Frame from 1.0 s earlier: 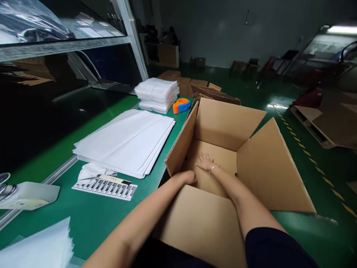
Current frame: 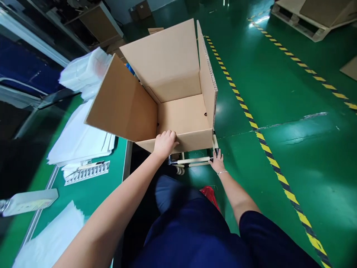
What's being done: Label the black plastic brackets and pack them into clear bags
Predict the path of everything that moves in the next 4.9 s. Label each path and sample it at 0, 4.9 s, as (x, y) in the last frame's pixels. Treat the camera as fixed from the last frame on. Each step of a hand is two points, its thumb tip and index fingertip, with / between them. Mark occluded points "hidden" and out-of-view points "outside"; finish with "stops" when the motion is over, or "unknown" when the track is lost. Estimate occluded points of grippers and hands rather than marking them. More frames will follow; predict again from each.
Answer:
open cardboard box: (167, 97) (124, 91)
left hand: (177, 142)/(174, 137) outside
right hand: (209, 159)/(214, 151) outside/(238, 39)

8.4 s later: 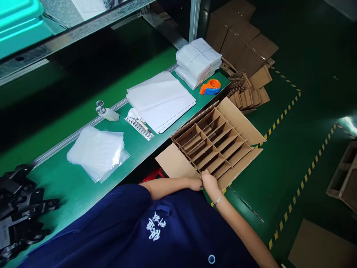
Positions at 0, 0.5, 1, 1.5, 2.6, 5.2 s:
left hand: (205, 193)/(205, 189) (203, 160)/(209, 154) (187, 138)/(192, 134) (188, 137)/(194, 131) (203, 158)/(207, 149) (186, 142)/(184, 140)
right hand: (205, 178)/(204, 179) (224, 135)/(231, 128) (223, 127)/(225, 125) (217, 120)/(219, 114) (211, 132)/(212, 126) (223, 153)/(226, 154)

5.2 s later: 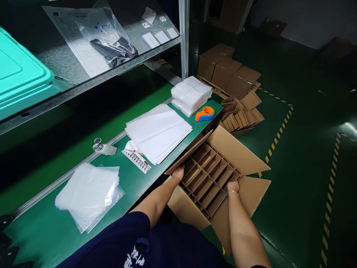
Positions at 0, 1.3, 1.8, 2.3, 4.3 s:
cardboard divider grid: (209, 179) (210, 182) (232, 182) outside outside
left hand: (186, 171)/(183, 168) (185, 186)/(182, 183) (193, 184)/(195, 180) unknown
right hand: (227, 180)/(230, 181) (237, 187)/(237, 187) unknown

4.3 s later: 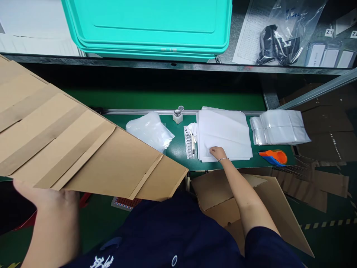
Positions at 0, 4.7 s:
cardboard divider grid: (73, 145) outside
white liner sheet: (224, 134) (228, 196)
left hand: (21, 156)/(57, 142) (248, 264)/(266, 251)
right hand: (208, 150)/(209, 151) outside

